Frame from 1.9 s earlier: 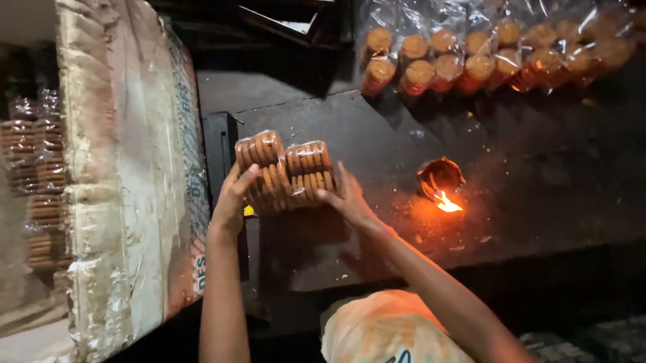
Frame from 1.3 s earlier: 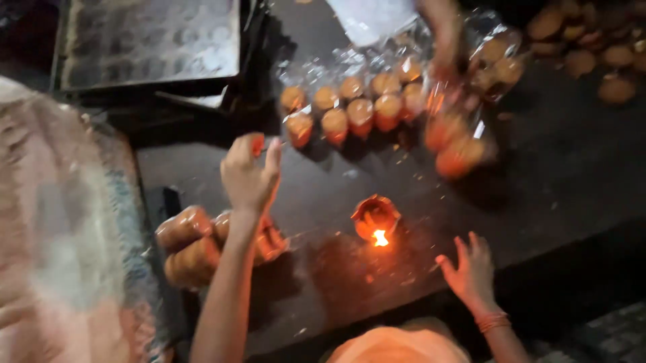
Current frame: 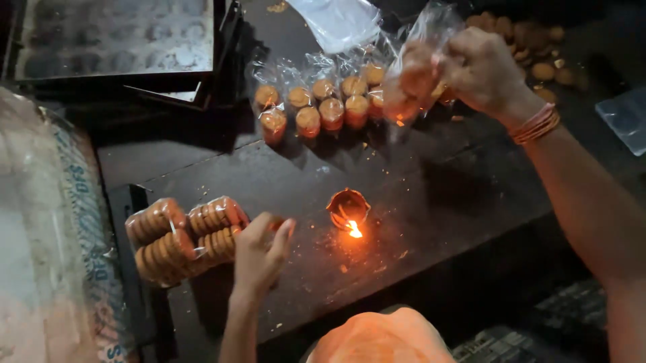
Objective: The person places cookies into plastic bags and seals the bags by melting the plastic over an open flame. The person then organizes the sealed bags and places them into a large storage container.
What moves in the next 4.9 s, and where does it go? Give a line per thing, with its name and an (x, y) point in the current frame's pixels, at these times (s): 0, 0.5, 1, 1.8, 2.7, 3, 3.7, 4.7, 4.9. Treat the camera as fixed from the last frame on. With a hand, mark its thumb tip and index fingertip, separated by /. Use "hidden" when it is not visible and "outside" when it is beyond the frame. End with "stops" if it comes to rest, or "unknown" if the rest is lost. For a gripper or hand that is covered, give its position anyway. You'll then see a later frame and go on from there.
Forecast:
clear plastic bag of cookies: (412, 83) (368, 221) (385, 256) (377, 259) (371, 257) (375, 257) (395, 233) (352, 260) (363, 278)
left hand: (289, 221)/(285, 229) (324, 241)/(317, 238) (357, 277)/(354, 273) (343, 245)/(352, 252) (352, 255)/(347, 262) (368, 257)/(347, 268) (401, 254)/(400, 222) (371, 256)/(365, 253) (360, 258)/(357, 266)
right hand: (437, 59)/(443, 64) (421, 170)/(414, 181) (421, 244)/(420, 243) (383, 228)/(388, 232) (387, 238)/(390, 232) (390, 242)/(403, 244) (410, 216)/(418, 224) (417, 233)/(424, 230) (379, 273)/(375, 249)

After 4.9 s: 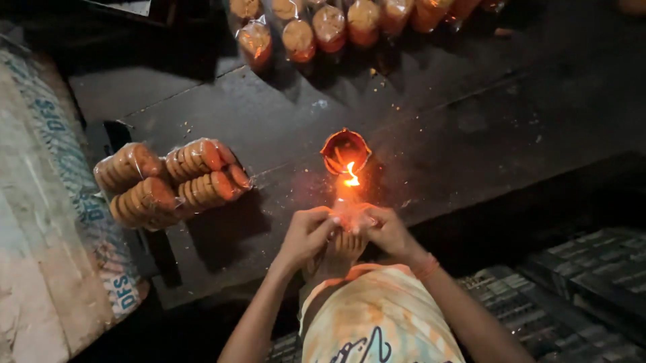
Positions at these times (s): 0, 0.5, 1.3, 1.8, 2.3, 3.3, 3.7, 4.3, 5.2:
clear plastic bag of cookies: (345, 238) (305, 299) (349, 278) (368, 241) (358, 235) (152, 209) (156, 214) stops
clear plastic bag of cookies: (251, 30) (251, 30) (251, 30) (251, 30) (251, 30) (251, 30) (254, 44) (237, 12) (275, 194)
left hand: (340, 218)/(337, 226) (320, 278)/(330, 268) (343, 261)/(336, 249) (371, 223)/(354, 209) (361, 234)/(358, 224) (115, 198)/(130, 199) (251, 21)/(223, 38) (222, 25)/(218, 21) (253, 207)/(252, 198)
right hand: (361, 234)/(360, 210) (303, 310)/(283, 300) (347, 265)/(342, 252) (371, 202)/(373, 211) (365, 208)/(367, 216) (422, 212)/(417, 209) (427, 209)/(432, 212) (427, 168)/(428, 165) (307, 183)/(294, 184)

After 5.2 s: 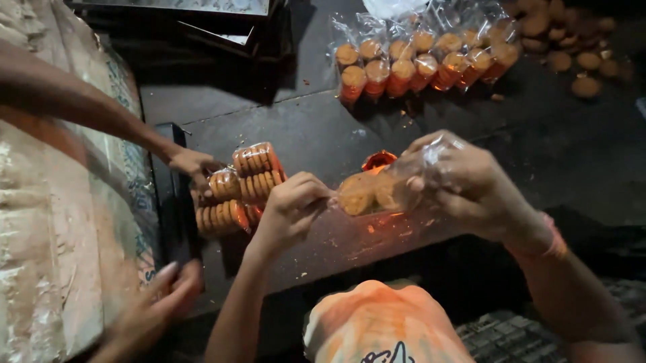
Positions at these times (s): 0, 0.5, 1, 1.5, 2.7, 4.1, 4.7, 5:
clear plastic bag of cookies: (376, 193) (432, 209) (417, 246) (407, 243) (403, 235) (402, 233) (385, 291) (416, 263)
left hand: (335, 205)/(334, 196) (403, 214)/(403, 200) (373, 249)/(371, 241) (374, 216)/(379, 228) (381, 228)/(375, 236) (410, 233)/(407, 232) (394, 278)/(402, 267) (415, 281)/(410, 255)
right hand: (414, 185)/(400, 184) (428, 192)/(420, 178) (430, 242)/(427, 232) (415, 202)/(413, 205) (415, 232)/(434, 239) (469, 229)/(465, 215) (389, 293)/(378, 273) (417, 243)/(403, 240)

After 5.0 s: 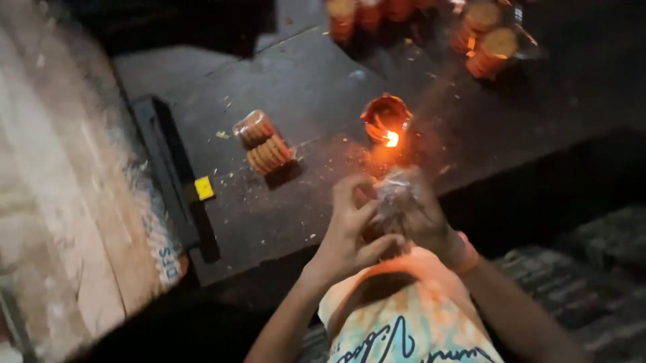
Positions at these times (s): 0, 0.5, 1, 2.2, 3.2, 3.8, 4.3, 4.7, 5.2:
clear plastic bag of cookies: (392, 217) (380, 232) (383, 212) hidden (220, 194) stops
clear plastic bag of cookies: (485, 40) (485, 40) (485, 40) (445, 28) (406, 170) (382, 179) (372, 182) (382, 175) (412, 135)
left hand: (392, 235)/(385, 210) (377, 203)/(376, 200) (385, 191)/(381, 196) unknown
right hand: (395, 197)/(380, 197) (382, 207)/(380, 202) (386, 172)/(386, 178) (434, 14)/outside (428, 185)/(403, 169) (380, 147)/(378, 155) (377, 150)/(379, 148) (402, 164)/(414, 165) (429, 150)/(439, 161)

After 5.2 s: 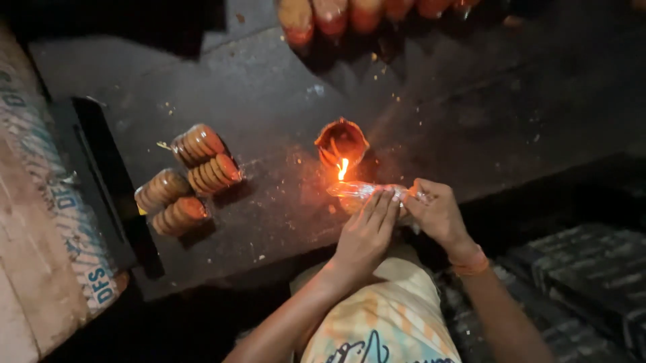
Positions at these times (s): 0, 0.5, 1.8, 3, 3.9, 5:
clear plastic bag of cookies: (376, 200) (383, 224) (357, 282) (367, 242) (380, 237) (146, 223)
left hand: (389, 228)/(394, 198) (358, 235)/(353, 208) (337, 275)/(336, 262) (368, 231)/(357, 215) (373, 260)/(371, 225) (132, 234)/(108, 238)
right hand: (399, 199)/(408, 211) (400, 213)/(409, 221) (343, 288)/(335, 274) (374, 209)/(376, 218) (382, 216)/(387, 209) (456, 46)/(460, 6)

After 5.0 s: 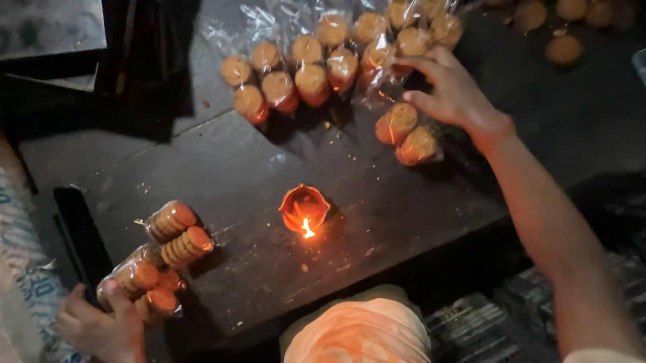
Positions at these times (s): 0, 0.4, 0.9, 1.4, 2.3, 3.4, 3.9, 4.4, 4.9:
clear plastic bag of cookies: (131, 280) (146, 270) (169, 299) stops
clear plastic bag of cookies: (407, 134) (419, 126) (377, 113) (333, 298) (331, 291) (355, 296) (358, 265) (351, 272) (359, 269)
left hand: (117, 293)/(91, 299) (160, 286)/(137, 284) (245, 275)/(230, 260) (295, 317)/(291, 313) (306, 312)/(300, 312) (345, 323)/(344, 303) (324, 252)/(334, 259) (316, 255)/(326, 267) (337, 271)/(334, 277)
right hand: (407, 98)/(405, 66) (410, 89)/(414, 73) (430, 87)/(433, 88) (398, 267)/(388, 273) (385, 286)/(384, 268) (362, 302)/(348, 286) (360, 234)/(362, 238) (351, 230)/(351, 228) (371, 243)/(381, 248)

